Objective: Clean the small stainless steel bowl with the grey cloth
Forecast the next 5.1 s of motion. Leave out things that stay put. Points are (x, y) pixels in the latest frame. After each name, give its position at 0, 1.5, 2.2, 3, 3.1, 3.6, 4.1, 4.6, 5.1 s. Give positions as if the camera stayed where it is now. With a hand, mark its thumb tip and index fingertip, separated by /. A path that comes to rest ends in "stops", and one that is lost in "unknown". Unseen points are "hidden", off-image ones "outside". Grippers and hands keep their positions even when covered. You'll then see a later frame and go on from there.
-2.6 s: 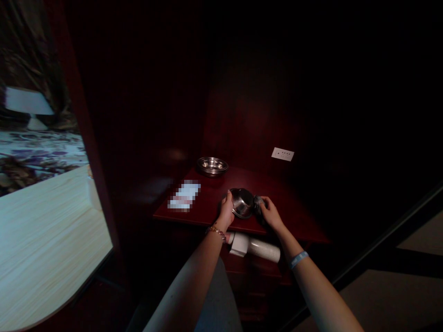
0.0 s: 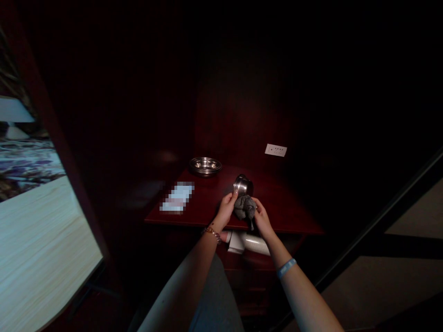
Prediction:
small stainless steel bowl: (242, 187) (241, 188) (245, 190) (248, 190) (247, 190) (246, 193) stops
grey cloth: (244, 208) (252, 193) (257, 202) (265, 193) (265, 192) (275, 190) (249, 189) (247, 192) (246, 192)
left hand: (238, 192)/(241, 196) (238, 191)/(242, 193) (252, 209)/(253, 206) (243, 198)/(240, 190) (241, 198)/(238, 190) (239, 199)/(236, 190) (240, 199)/(236, 188) (243, 201)/(241, 189) (239, 202)/(237, 187)
right hand: (250, 206)/(248, 200) (257, 195)/(252, 189) (255, 197)/(253, 194) (257, 196)/(257, 191) (256, 197)/(256, 192) (271, 198)/(270, 192) (248, 203)/(245, 190) (247, 203)/(245, 191) (244, 205)/(241, 202)

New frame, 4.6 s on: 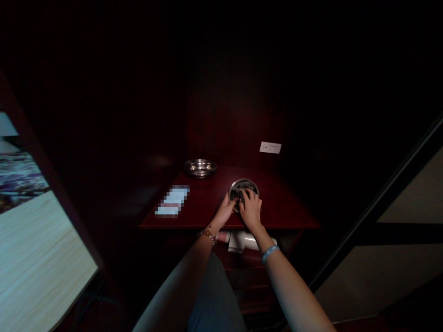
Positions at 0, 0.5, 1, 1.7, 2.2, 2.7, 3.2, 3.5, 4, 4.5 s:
left hand: (238, 200)/(236, 189) (235, 201)/(232, 187) (234, 199)/(229, 184) (236, 202)/(235, 190) (237, 201)/(230, 184) (238, 200)/(230, 184) (232, 194)/(229, 186) (234, 193)/(232, 189) (236, 195)/(232, 189) (230, 192)/(227, 189)
right hand: (243, 202)/(240, 190) (240, 204)/(237, 201) (242, 203)/(241, 197) (241, 204)/(235, 191) (243, 204)/(241, 202) (246, 204)/(240, 198) (239, 213)/(236, 206) (249, 208)/(241, 201) (245, 203)/(239, 198) (233, 207)/(233, 203)

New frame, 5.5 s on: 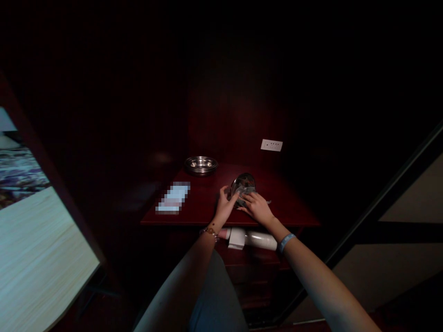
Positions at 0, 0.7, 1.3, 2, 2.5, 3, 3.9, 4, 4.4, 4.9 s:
right hand: (239, 210)/(239, 201) (241, 206)/(240, 203) (239, 203)/(237, 200) (236, 203)/(235, 206) (234, 207)/(234, 200) (236, 207)/(234, 197) (233, 207)/(236, 203) (234, 206)/(236, 202) (238, 202)/(239, 202) (242, 199)/(241, 192)

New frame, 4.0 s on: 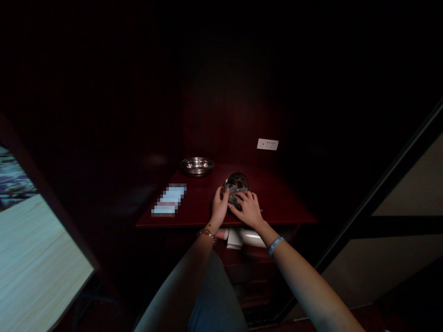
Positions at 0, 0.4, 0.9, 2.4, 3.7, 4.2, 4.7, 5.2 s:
grey cloth: (236, 196) (239, 193) (243, 189) (238, 195) (245, 189) (244, 187) (245, 189) (239, 193)
left hand: (227, 190)/(227, 187) (229, 189)/(229, 187) (230, 189)/(232, 188) (228, 189)/(232, 189) (231, 190)/(235, 189) (233, 191)/(237, 190) (230, 190)/(234, 191) (229, 189)/(232, 188)
right hand: (230, 206)/(232, 202) (235, 201)/(235, 202) (238, 199)/(237, 192) (237, 203)/(236, 204) (238, 200)/(240, 189) (237, 202)/(234, 190) (238, 200)/(240, 191) (235, 205)/(232, 201)

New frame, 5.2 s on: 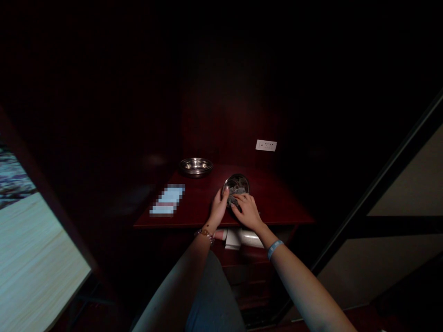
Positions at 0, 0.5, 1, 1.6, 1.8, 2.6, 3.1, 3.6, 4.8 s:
right hand: (233, 206)/(231, 201) (237, 200)/(239, 192) (236, 202)/(235, 199) (234, 209)/(234, 206) (236, 209)/(235, 205) (233, 208)/(234, 201) (233, 207)/(234, 203) (238, 203)/(237, 198) (236, 206)/(234, 204)

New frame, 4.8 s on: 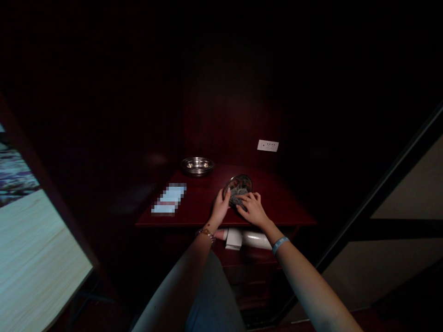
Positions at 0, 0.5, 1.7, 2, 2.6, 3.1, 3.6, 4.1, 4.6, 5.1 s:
grey cloth: (239, 196) (245, 191) (241, 196) (239, 198) (240, 199) (243, 197) (245, 195) (248, 192) (250, 197) (239, 194)
left hand: (230, 190)/(231, 190) (234, 191)/(234, 192) (236, 193)/(236, 197) (233, 193)/(234, 196) (233, 192)/(234, 195) (230, 191)/(231, 194) (227, 192)/(230, 196) (229, 191)/(231, 192) (238, 195)/(235, 188) (229, 193)/(229, 185)
right hand: (237, 206)/(235, 204) (242, 201)/(241, 194) (243, 205)/(241, 207) (241, 207)/(238, 206) (244, 202)/(241, 205) unknown

